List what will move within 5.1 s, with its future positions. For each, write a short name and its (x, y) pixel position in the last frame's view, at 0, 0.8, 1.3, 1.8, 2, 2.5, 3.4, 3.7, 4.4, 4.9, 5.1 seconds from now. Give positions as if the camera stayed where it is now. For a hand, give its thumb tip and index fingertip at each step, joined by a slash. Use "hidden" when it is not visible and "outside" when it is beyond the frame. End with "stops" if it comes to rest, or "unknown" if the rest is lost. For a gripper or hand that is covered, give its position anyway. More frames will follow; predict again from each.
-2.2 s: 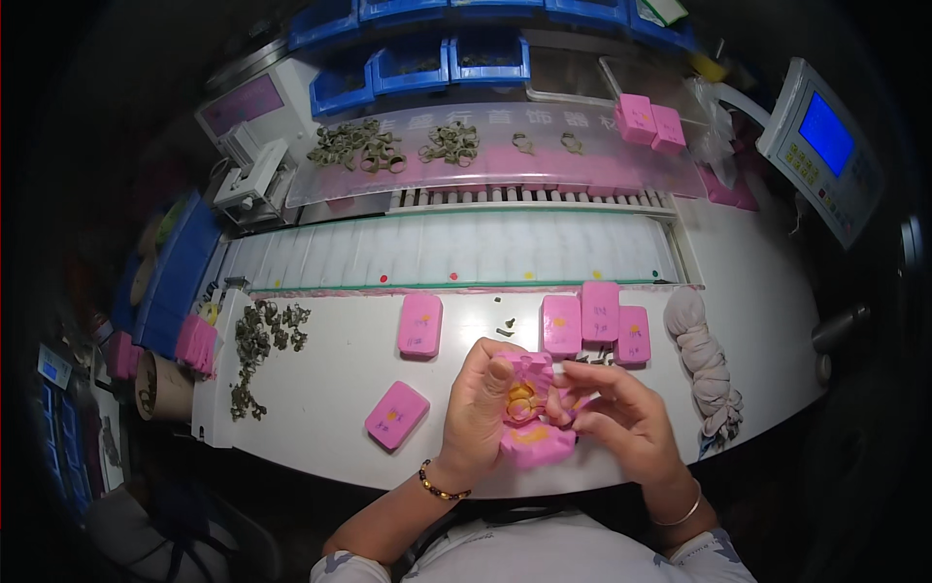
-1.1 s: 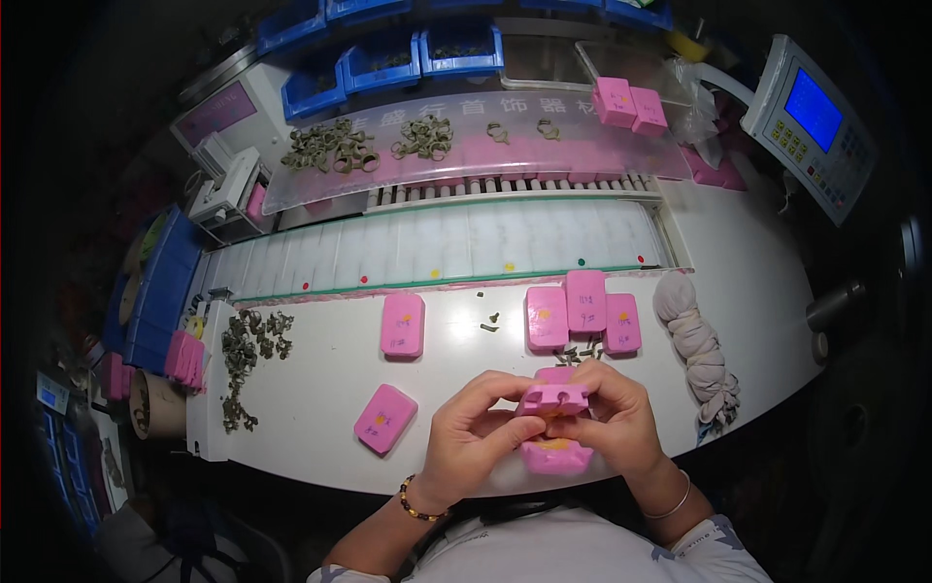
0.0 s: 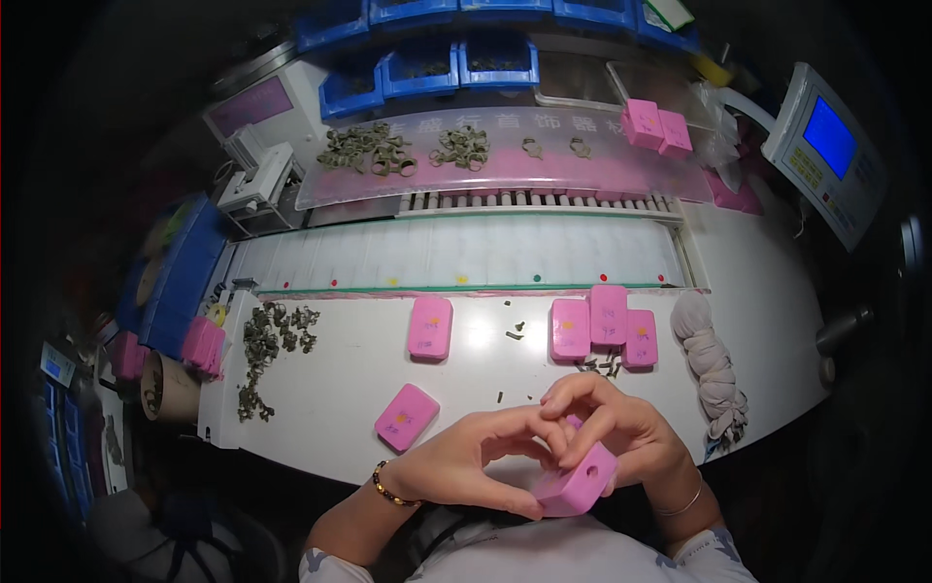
pink rubber mold: (577, 478) (305, 252) (305, 252) (305, 252) (305, 252) (305, 252) (305, 252) (305, 252) (305, 252) hidden hidden
pink rubber mold: (406, 417) (406, 417) (406, 417) (406, 417) (406, 417) (406, 417) (531, 436) (532, 449) (489, 419) (508, 441) (509, 438)
green wax ring: hidden hidden hidden hidden hidden hidden hidden hidden (479, 397) (496, 427) (496, 431)
left hand: (537, 507)/(559, 451) (309, 229)/(306, 228) (394, 376)/(384, 348) (396, 400)/(384, 369) (387, 413)/(371, 379) (417, 454)/(379, 381) (535, 466)/(524, 385) (531, 475)/(536, 395) (445, 362)/(481, 376) (492, 385)/(490, 404) (481, 376)/(488, 398)
right hand: (589, 498)/(565, 457) (616, 365)/(617, 285) (610, 344)/(621, 274) (614, 355)/(615, 302) (609, 406)/(604, 350) (586, 434)/(582, 374) (523, 469)/(529, 411) (536, 480)/(526, 417) (496, 491)/(498, 464) (522, 427)/(517, 409) (519, 432)/(517, 419)

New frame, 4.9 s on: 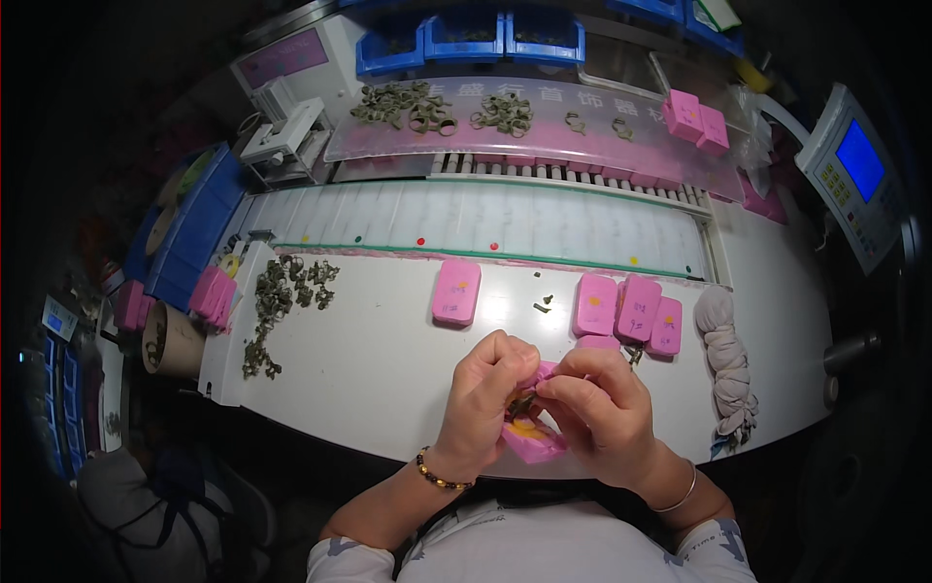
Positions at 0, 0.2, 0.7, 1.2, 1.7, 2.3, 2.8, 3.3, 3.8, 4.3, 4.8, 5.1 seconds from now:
pink rubber mold: (532, 415) (531, 412) (524, 400) (529, 438) (542, 448) (542, 447) (539, 417) (538, 416) (527, 399) (517, 402) (503, 368) (534, 355)
green wax ring: (523, 399) (522, 404) (515, 404) (591, 348) (560, 372) (563, 379) (554, 392) (563, 381) (596, 336) (675, 149) (669, 139) (669, 139)
left hand: (522, 355)/(517, 375) (511, 345)/(516, 369) (491, 331)/(504, 339) (528, 366)/(545, 366) (552, 394)/(568, 388) (560, 404)/(564, 398) (531, 389)/(553, 368) (541, 388)/(556, 370) (544, 374)/(547, 362) (531, 354)/(539, 354) (487, 317)/(501, 328) (515, 295)/(533, 321)
right hand: (548, 402)/(548, 382) (545, 407)/(548, 392) (532, 418)/(532, 400) (601, 366)/(619, 348) (579, 413)/(580, 404) (579, 413)/(583, 410) (585, 384)/(584, 375) (577, 386)/(575, 371) (604, 337)/(601, 328) (674, 150)/(680, 154) (718, 247)/(729, 210) (704, 375)/(726, 302)

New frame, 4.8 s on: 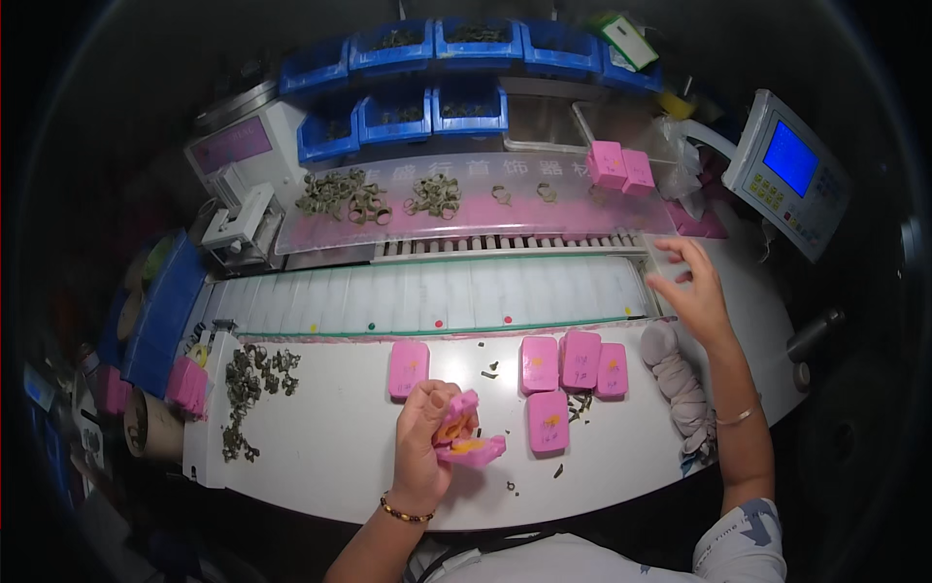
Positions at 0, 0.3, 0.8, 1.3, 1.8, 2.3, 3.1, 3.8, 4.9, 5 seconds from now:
pink rubber mold: (465, 431) (488, 416) (516, 441) (489, 439) (483, 430) (452, 423) (522, 441) (533, 431) (352, 282) (346, 285)
white cloth powder bag: (679, 391) (669, 385) (583, 438) (625, 402) (618, 409) (621, 399) (691, 383) stops
left hand: (442, 390)/(457, 397) (465, 367)/(485, 387) (478, 393)/(503, 383) (465, 394)/(488, 383) (464, 390)/(463, 375) (395, 377)/(428, 368) (520, 437)/(506, 416) (529, 453)/(518, 417) (361, 277)/(344, 274) (364, 287)/(349, 277)
right hand: (655, 285)/(663, 248) (663, 402)/(673, 332) (572, 457)/(537, 446) (628, 424)/(609, 401) (599, 451)/(573, 427) (641, 428)/(604, 395) (548, 469)/(537, 466) (545, 457)/(550, 413) (596, 388)/(599, 322) (593, 389)/(595, 323)

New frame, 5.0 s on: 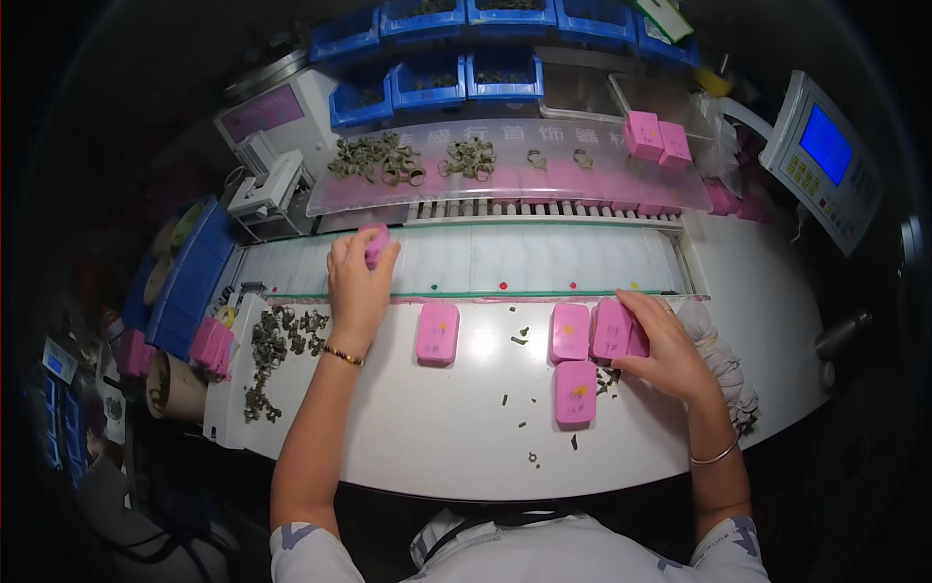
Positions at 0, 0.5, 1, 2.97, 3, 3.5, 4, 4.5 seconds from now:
pink rubber mold: (374, 245) (343, 232) (343, 232) (343, 232) (343, 232) hidden hidden hidden
pink rubber mold: (610, 329) (615, 329) (559, 339) stops
row of pink rubber molds: (738, 203) (738, 203) (738, 203) (719, 203) (724, 206) (712, 203) (748, 239) (766, 316)
left hand: (394, 249)/(378, 238) (526, 386)/(517, 338) (554, 429)/(556, 365) (692, 221)/(685, 184) (694, 219)/(687, 186) (693, 214)/(689, 191) (719, 253)/(720, 218) (734, 342)/(735, 292)
right hand: (621, 364)/(627, 295) (609, 363)/(610, 295) (643, 375)/(655, 296) (751, 235)/(768, 224) (753, 234)/(769, 220) (737, 190)/(748, 176) (764, 219)/(776, 208) (784, 300)/(801, 300)

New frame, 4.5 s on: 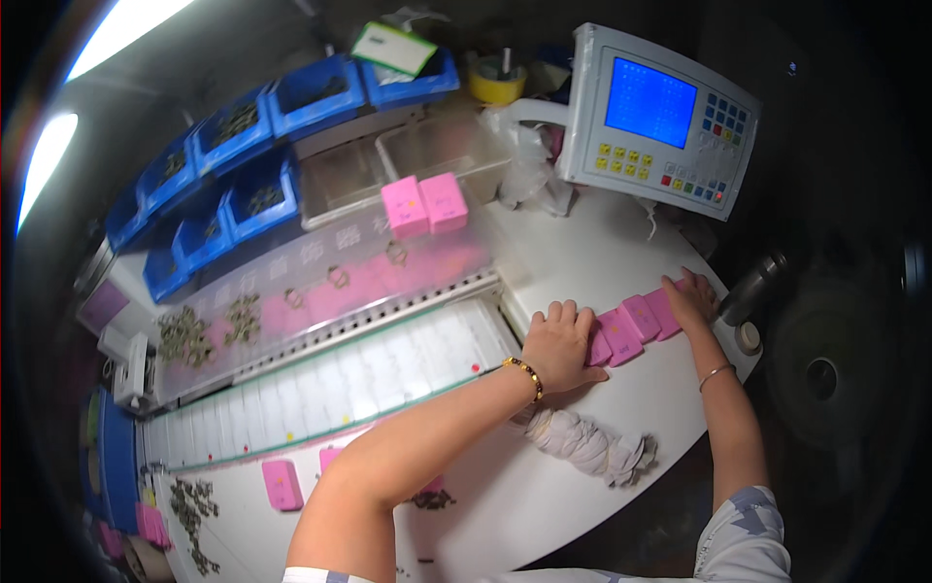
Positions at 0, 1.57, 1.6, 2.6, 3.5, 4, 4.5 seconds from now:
pink rubber mold: (370, 470) (370, 470) (370, 470) (370, 470) (370, 470) (369, 481) (346, 549)
pink rubber mold: hidden (338, 536) (336, 535) (338, 525) (342, 523) (304, 527) (304, 527)
row of pink rubber molds: (638, 322) (603, 385) (600, 385) (529, 463) stops
left hand: (602, 373)/(584, 320) (348, 539)/(331, 525) (342, 538)/(326, 524) (361, 552)/(295, 507) (375, 551)/(309, 503) (359, 539)/(301, 502) (319, 547)/(350, 512)
right hand: (662, 282)/(685, 269) (620, 398)/(592, 345) (619, 399)/(591, 346) (409, 494)/(375, 439) (408, 487)/(370, 422) (397, 483)/(362, 472) (391, 570)/(368, 576)

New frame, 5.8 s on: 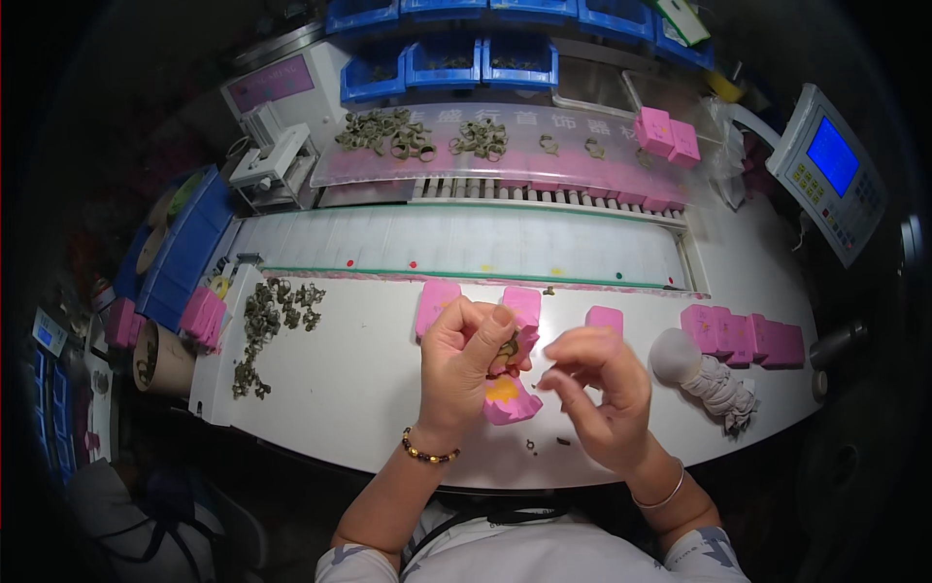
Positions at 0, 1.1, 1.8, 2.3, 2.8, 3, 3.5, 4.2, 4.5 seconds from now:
pink rubber mold: (510, 376) (521, 393) (541, 431) (544, 432) (537, 400) (542, 390) (525, 376) (553, 349) (532, 358)
green wax ring: (507, 348) (518, 374) (566, 329) (558, 358) (561, 363) (564, 361) (581, 340) (581, 411) hidden
left hand: (503, 314)/(494, 334) (501, 316)/(498, 324) (548, 357)/(563, 344) (554, 378)/(562, 369) (541, 366)/(554, 348) (544, 362)/(559, 344) (537, 337)/(541, 319) (499, 317)/(565, 325) (492, 290)/(567, 312)
right hand: (544, 381)/(541, 358) (550, 377)/(555, 360) (591, 363)/(591, 355) (571, 403)/(574, 392) (584, 371)/(581, 351) (576, 368)/(572, 350) (589, 356)/(587, 338) (571, 381)/(566, 357) (546, 432)/(532, 423)

